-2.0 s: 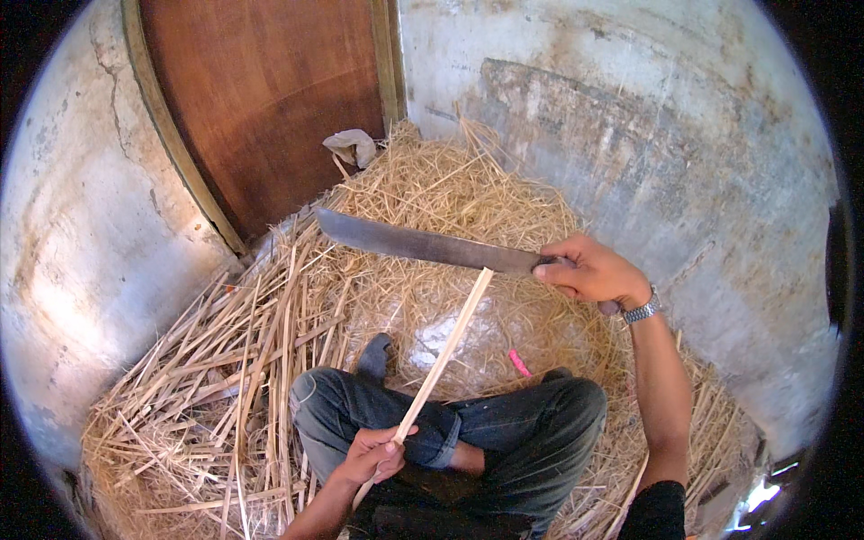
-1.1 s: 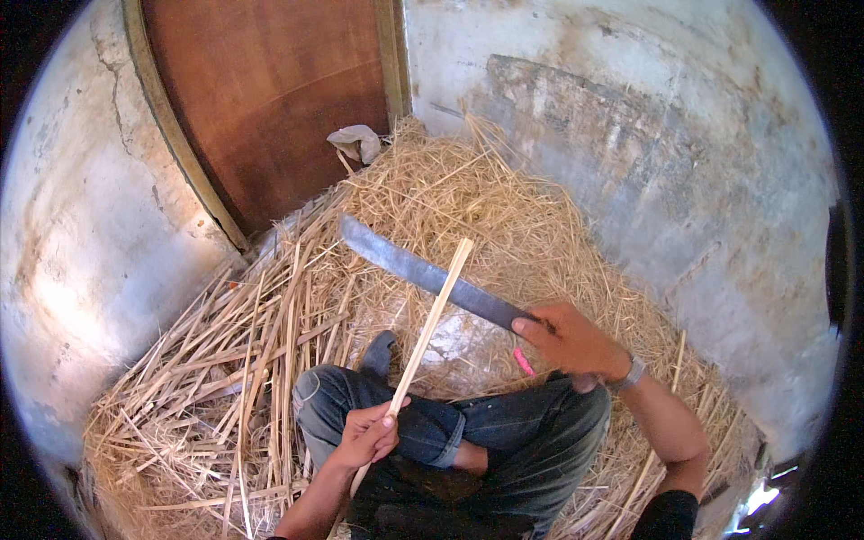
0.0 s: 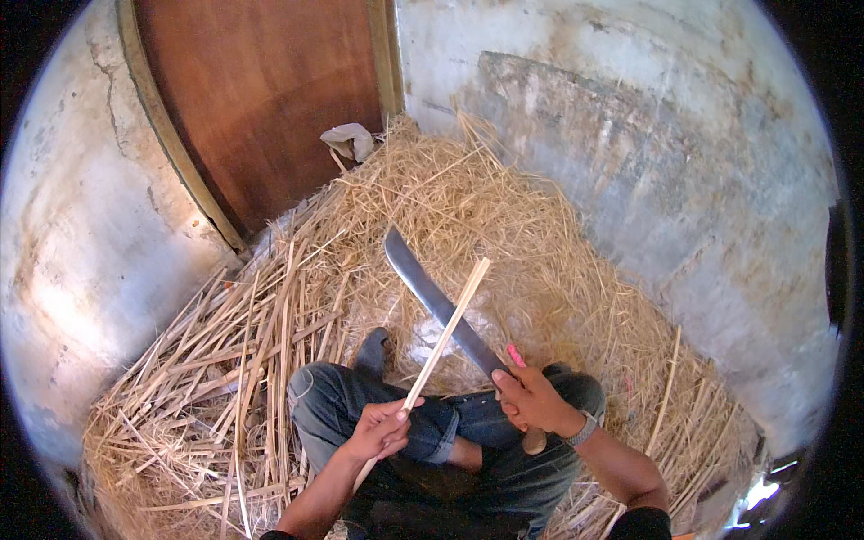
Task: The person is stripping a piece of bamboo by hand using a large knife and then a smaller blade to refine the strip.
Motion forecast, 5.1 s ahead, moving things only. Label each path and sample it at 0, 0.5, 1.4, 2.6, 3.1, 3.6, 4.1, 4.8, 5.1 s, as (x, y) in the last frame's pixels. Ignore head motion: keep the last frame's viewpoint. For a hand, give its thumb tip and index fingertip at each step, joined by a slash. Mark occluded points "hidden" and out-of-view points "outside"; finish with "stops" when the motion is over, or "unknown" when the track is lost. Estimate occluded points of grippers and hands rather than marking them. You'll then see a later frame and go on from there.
large machete: (455, 324) (492, 298) (496, 301) (483, 297) (463, 294) (474, 275) (460, 306) (448, 310) (452, 312)
left hand: (401, 413)/(423, 401) (411, 408)/(422, 393) (417, 393)/(428, 396) (406, 388)/(415, 404) (417, 388)/(413, 410) (415, 394)/(408, 416) (425, 389)/(417, 416) stops
right hand: (498, 376)/(503, 398) (513, 341)/(509, 358) (510, 330)/(507, 351) (503, 326)/(500, 352) (489, 332)/(500, 347) (506, 309)/(513, 323) (489, 345)/(490, 363) (482, 348)/(491, 365) (481, 350)/(488, 371)

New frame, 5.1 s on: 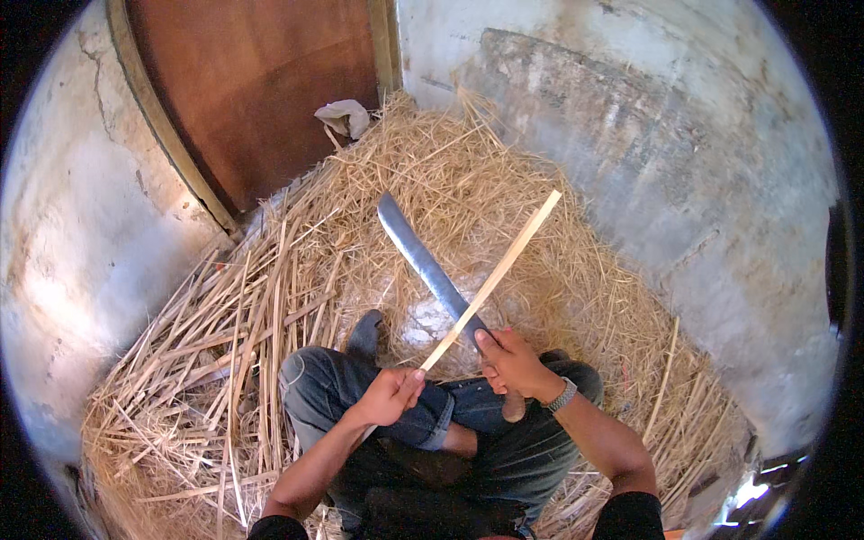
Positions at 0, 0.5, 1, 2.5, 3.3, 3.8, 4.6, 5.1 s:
large machete: (448, 296) (451, 273) (566, 218) (539, 229) (510, 206) (482, 166) (555, 122) (674, 176)
long bamboo strip: (432, 359) (412, 348) (400, 336) (384, 328) (284, 144) (360, 54) (357, 82) (443, 87)
short bamboo offcut: hidden hidden (506, 321) hidden hidden hidden hidden (571, 350)
left hand: (421, 372)/(415, 398) (401, 362)/(399, 390) (400, 350)/(395, 344) (367, 332)/(375, 368) (209, 9)/(280, 21) outside unknown
right hand: (478, 336)/(485, 357) (482, 323)/(472, 358) (536, 289)/(549, 293) (475, 312)/(494, 304) (473, 298)/(490, 258) (430, 246)/(446, 240) (563, 233)/(576, 144) (655, 311)/(706, 221)

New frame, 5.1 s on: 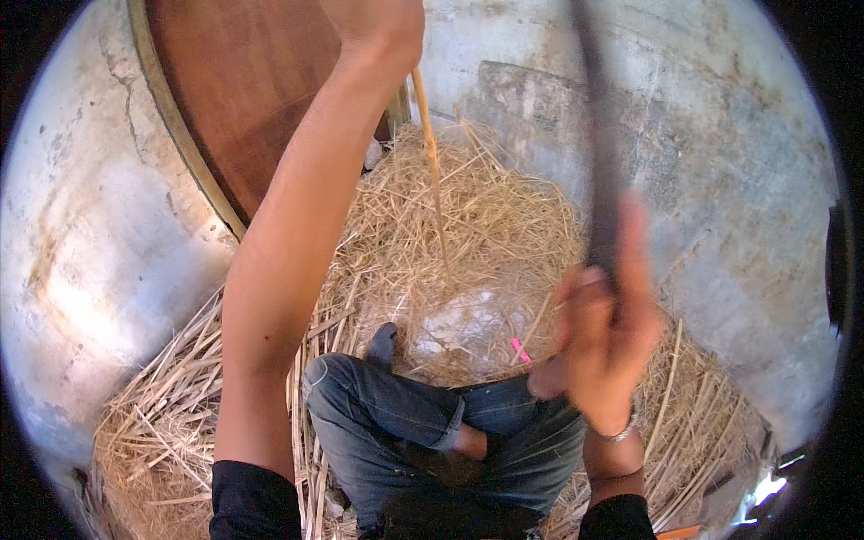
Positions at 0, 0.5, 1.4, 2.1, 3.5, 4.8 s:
large machete: (605, 175) (477, 232) (487, 250) (559, 164) (479, 245) (494, 345)
long bamboo strip: (428, 135) (419, 141) (429, 151) (415, 149) (383, 151) (420, 137)
left hand: outside outside outside outside/(334, 13) outside/(317, 17) outside
right hand: (605, 282)/(638, 206) (518, 320)/(513, 257) (529, 299)/(532, 245) (575, 257)/(580, 190) (535, 298)/(529, 242) (498, 398)/(504, 355)

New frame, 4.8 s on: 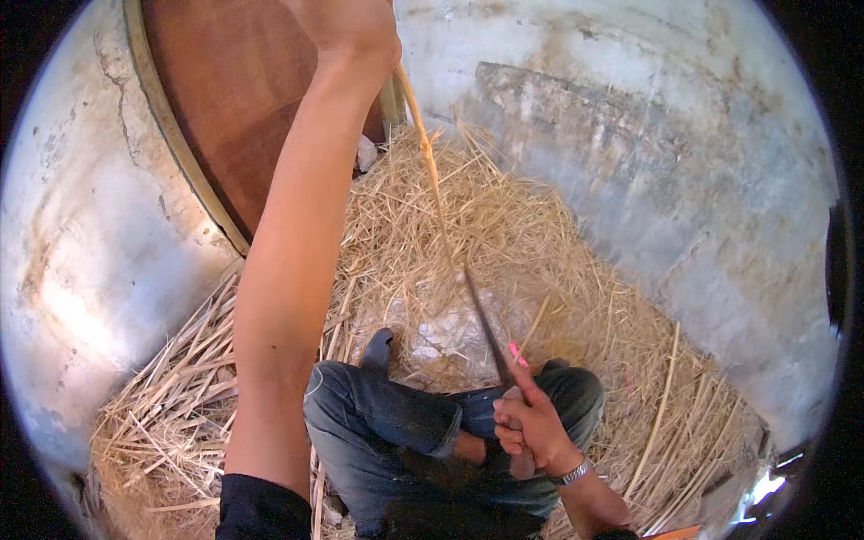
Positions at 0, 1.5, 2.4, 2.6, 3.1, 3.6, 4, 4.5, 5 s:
large machete: (497, 354) (757, 219) (767, 212) (482, 254) (477, 290) (570, 236) (599, 293) (575, 315) (575, 315)
long bamboo strip: (425, 146) (444, 137) (434, 140) (415, 160) (424, 149) (364, 197) (330, 302) (336, 352) (343, 381)
left hand: outside outside/(386, 3) outside/(368, 4) outside/(342, 16) outside (179, 105)/(204, 146) (158, 319)/(178, 329) (125, 437)/(145, 449) (199, 456)/(210, 463)
right hand: (501, 406)/(507, 364) (691, 262)/(628, 272) (595, 242)/(545, 284) (503, 297)/(489, 331) (485, 306)/(473, 331) (571, 292)/(551, 307) (601, 329)/(613, 326) (505, 343)/(515, 337) (512, 354)/(520, 339)

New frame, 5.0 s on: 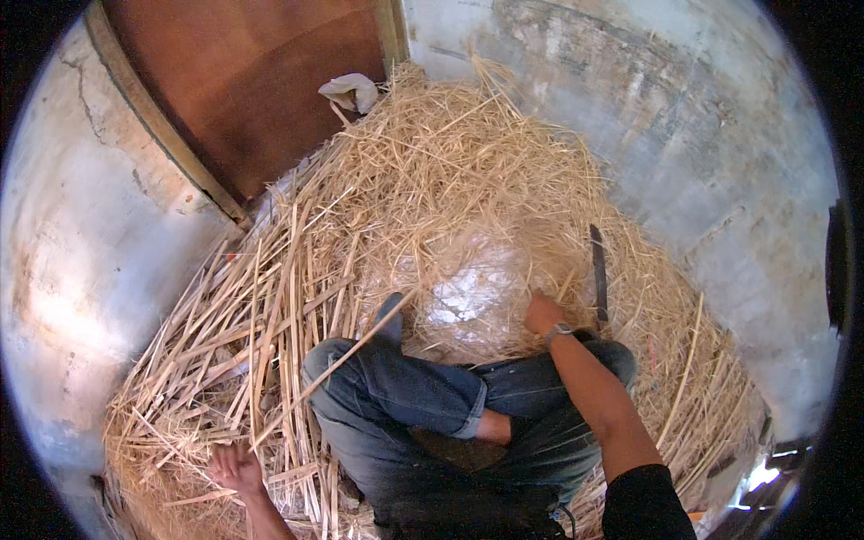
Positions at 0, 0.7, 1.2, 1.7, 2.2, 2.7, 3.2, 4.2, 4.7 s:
long bamboo strip: (348, 354) (367, 356) (179, 205) (425, 285) (431, 380) (420, 341) (430, 333) (425, 344) (426, 352)
small pink-handled knife: hidden (545, 290) (560, 266) (581, 267) (581, 274) (507, 265) (462, 279) (469, 298) (467, 309)
left hand: (202, 458)/(214, 464) (378, 378)/(356, 347) (182, 246)/(190, 244) (316, 340)/(328, 311) (430, 404)/(452, 398) (431, 343)/(439, 333) (434, 319)/(449, 326) (431, 319)/(448, 327) (434, 327)/(447, 330)
right hand: (532, 315)/(541, 299) (537, 295)/(544, 293) (544, 270)/(546, 274) (559, 270)/(563, 271) (539, 275)/(532, 265) (500, 279)/(511, 280) (466, 310)/(456, 282) (463, 320)/(443, 309) (464, 327)/(440, 313)

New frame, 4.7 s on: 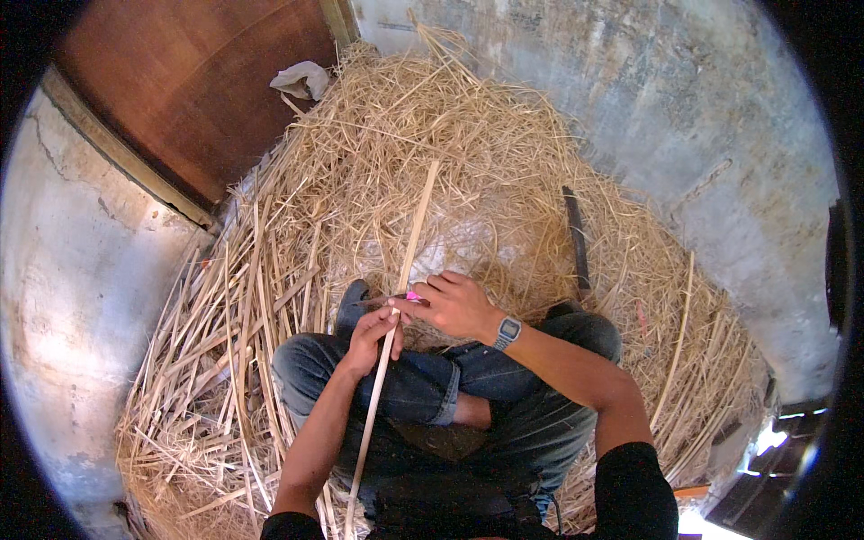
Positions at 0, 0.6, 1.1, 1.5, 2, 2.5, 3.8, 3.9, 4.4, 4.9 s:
long bamboo strip: (389, 340) (409, 351) (390, 348) (403, 346) (397, 348) (395, 349) (390, 354) (393, 352) (386, 355) (392, 360)
small pink-handled knife: (406, 297) (483, 214) (414, 300) (459, 238) (437, 270) (478, 219) (523, 198) (488, 225) (430, 270) (473, 237)
left hand: (393, 314)/(408, 315) (422, 336)/(431, 312) (405, 320)/(408, 294) (418, 329)/(425, 304) (415, 325)/(423, 301) (409, 321)/(418, 297) (391, 360)/(406, 342) (398, 346)/(410, 326) (390, 346)/(398, 325) (397, 350)/(407, 328)
right hand: (422, 311)/(394, 299) (487, 218)/(492, 220) (428, 299)/(437, 303) (464, 246)/(475, 257) (449, 276)/(456, 283) (486, 231)/(481, 246) (517, 195)/(519, 211) (481, 226)/(490, 237) (433, 276)/(449, 287) (466, 240)/(476, 250)

